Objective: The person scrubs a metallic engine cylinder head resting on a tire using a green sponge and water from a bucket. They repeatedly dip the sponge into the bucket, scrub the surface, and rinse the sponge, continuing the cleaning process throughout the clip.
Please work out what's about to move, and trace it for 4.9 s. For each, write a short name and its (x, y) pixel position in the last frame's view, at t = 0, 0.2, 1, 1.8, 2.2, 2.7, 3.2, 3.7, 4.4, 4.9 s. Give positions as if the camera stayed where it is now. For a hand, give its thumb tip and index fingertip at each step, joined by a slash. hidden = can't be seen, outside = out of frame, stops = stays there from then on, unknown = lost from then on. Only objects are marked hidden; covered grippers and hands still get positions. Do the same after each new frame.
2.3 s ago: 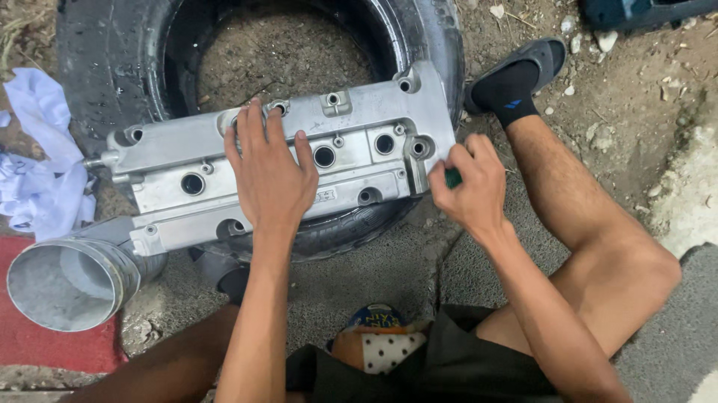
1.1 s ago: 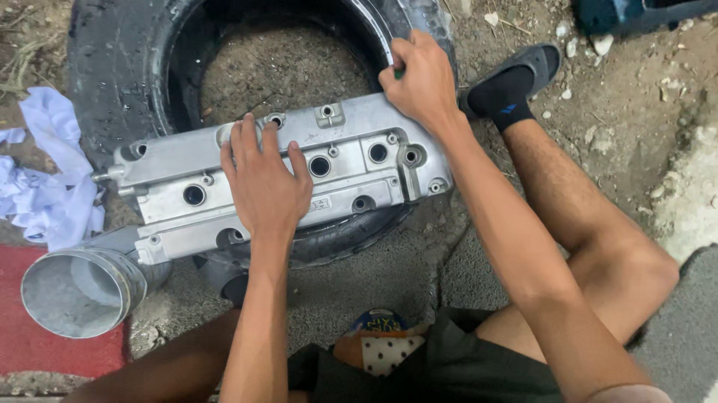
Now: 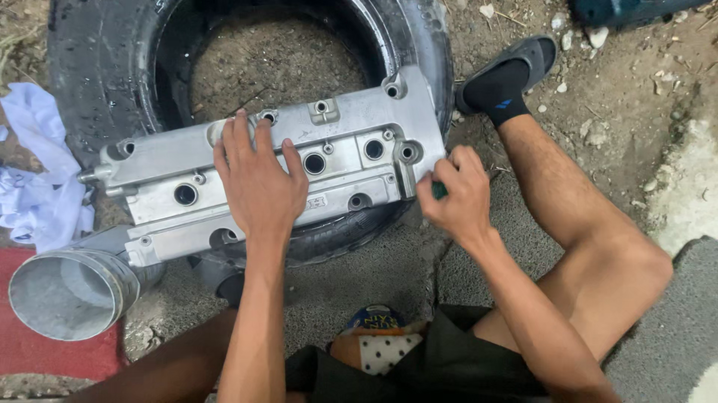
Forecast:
green and black sponge: (439, 189) (424, 104) (451, 150) (482, 226) (475, 234) (471, 230) (465, 227) (459, 225) (485, 217) (415, 183)
left hand: (288, 144)/(264, 123) (287, 144)/(263, 123) (287, 143)/(264, 121) (471, 249)/(473, 199) (457, 256)/(474, 211) (461, 255)/(468, 210) (454, 245)/(470, 205) (454, 248)/(451, 200) (458, 238)/(441, 184) (281, 152)/(261, 141)
right hand: (428, 175)/(441, 179) (408, 97)/(426, 97) (438, 140)/(454, 147) (504, 190)/(493, 207) (495, 218)/(492, 220) (484, 237)/(486, 233) (478, 235)/(478, 227) (518, 239)/(476, 223) (521, 182)/(494, 198) (411, 166)/(424, 168)

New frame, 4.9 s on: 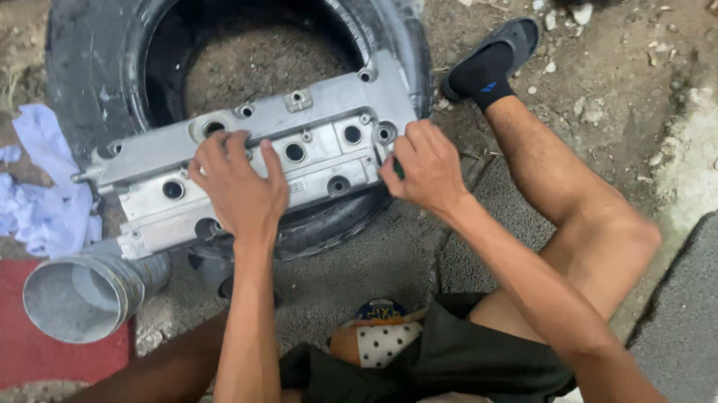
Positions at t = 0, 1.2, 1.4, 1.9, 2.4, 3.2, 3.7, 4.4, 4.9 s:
silver metal engine valve cover: (258, 160) (258, 160) (258, 160) (258, 160) (261, 152) (252, 123) (244, 124) (237, 115) (239, 114)
green and black sponge: (398, 168) (416, 156) (420, 164) (430, 160) (457, 157) (455, 151) (445, 78) (379, 27) (307, 66)
left hand: (265, 147)/(245, 137) (267, 149)/(247, 136) (269, 152)/(248, 138) (312, 174)/(287, 157) (322, 202)/(278, 167) (292, 145)/(245, 97) (281, 84)/(233, 92) (253, 40)/(227, 65) (247, 38)/(224, 66)
right hand: (393, 152)/(406, 151) (406, 150)/(416, 147) (408, 151)/(420, 150) (416, 149)/(429, 154) (439, 141)/(452, 149) (459, 131)/(458, 141) (427, 61)/(444, 74) (370, 8)/(386, 9) (294, 42)/(303, 32)

